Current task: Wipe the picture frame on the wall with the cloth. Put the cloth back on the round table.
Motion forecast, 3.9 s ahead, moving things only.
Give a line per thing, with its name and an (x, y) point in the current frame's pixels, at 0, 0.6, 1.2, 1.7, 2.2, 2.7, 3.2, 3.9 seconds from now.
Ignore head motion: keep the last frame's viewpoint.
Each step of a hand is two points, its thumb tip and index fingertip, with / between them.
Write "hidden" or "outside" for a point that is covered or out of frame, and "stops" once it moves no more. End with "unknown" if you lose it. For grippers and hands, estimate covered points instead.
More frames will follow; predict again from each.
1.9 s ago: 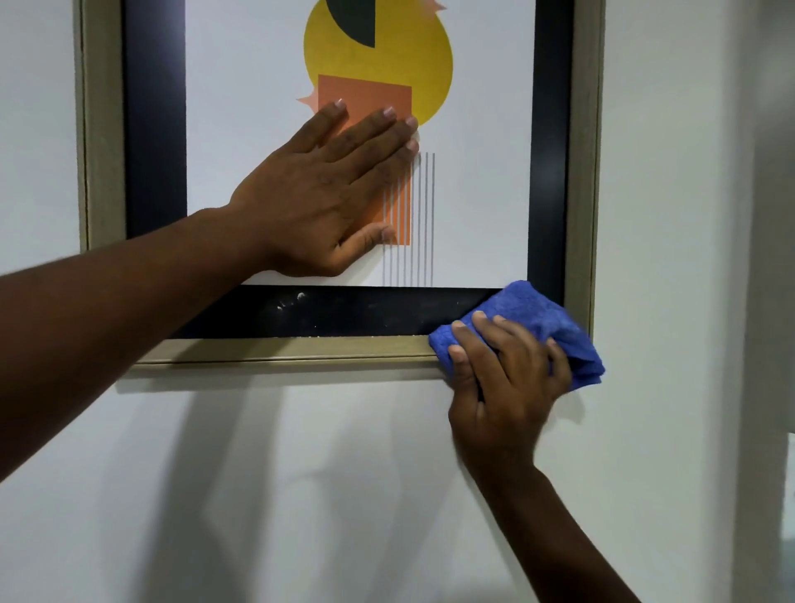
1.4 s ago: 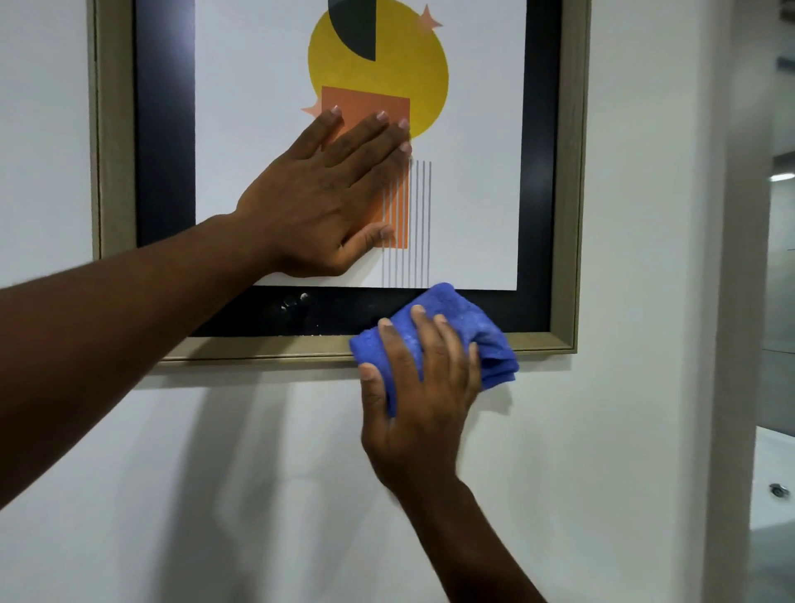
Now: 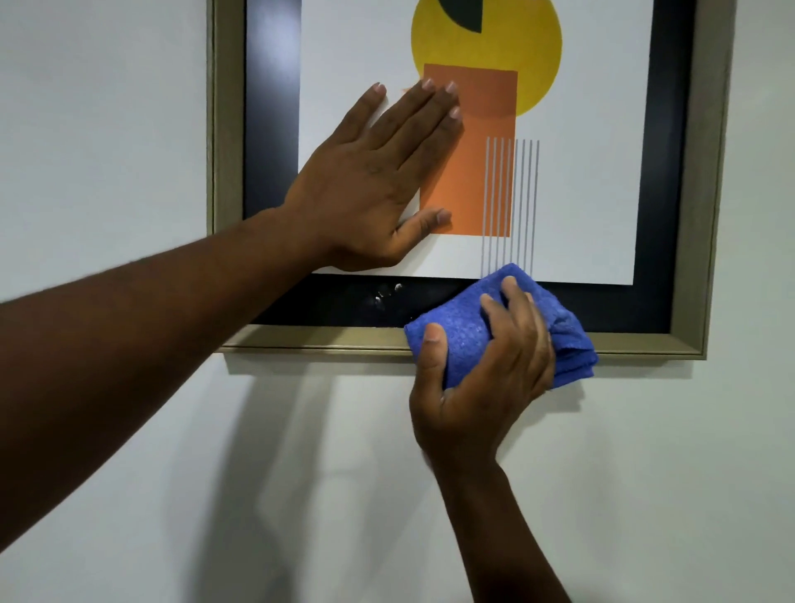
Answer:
blue cloth: (499, 331) (451, 338) (425, 333) (394, 327) (446, 330) (566, 342) (576, 348) outside
left hand: (448, 208)/(450, 102) (433, 199)/(429, 94) (422, 199)/(425, 91) (411, 186)/(422, 91) (400, 178)/(418, 94) (469, 333)/(442, 248) (527, 368)/(505, 345) outside
right hand: (439, 324)/(480, 301) (388, 344)/(403, 321) (362, 336)/(390, 324) (312, 324)/(331, 312) (385, 336)/(394, 321) (530, 358)/(506, 327) (606, 340)/(622, 272) outside

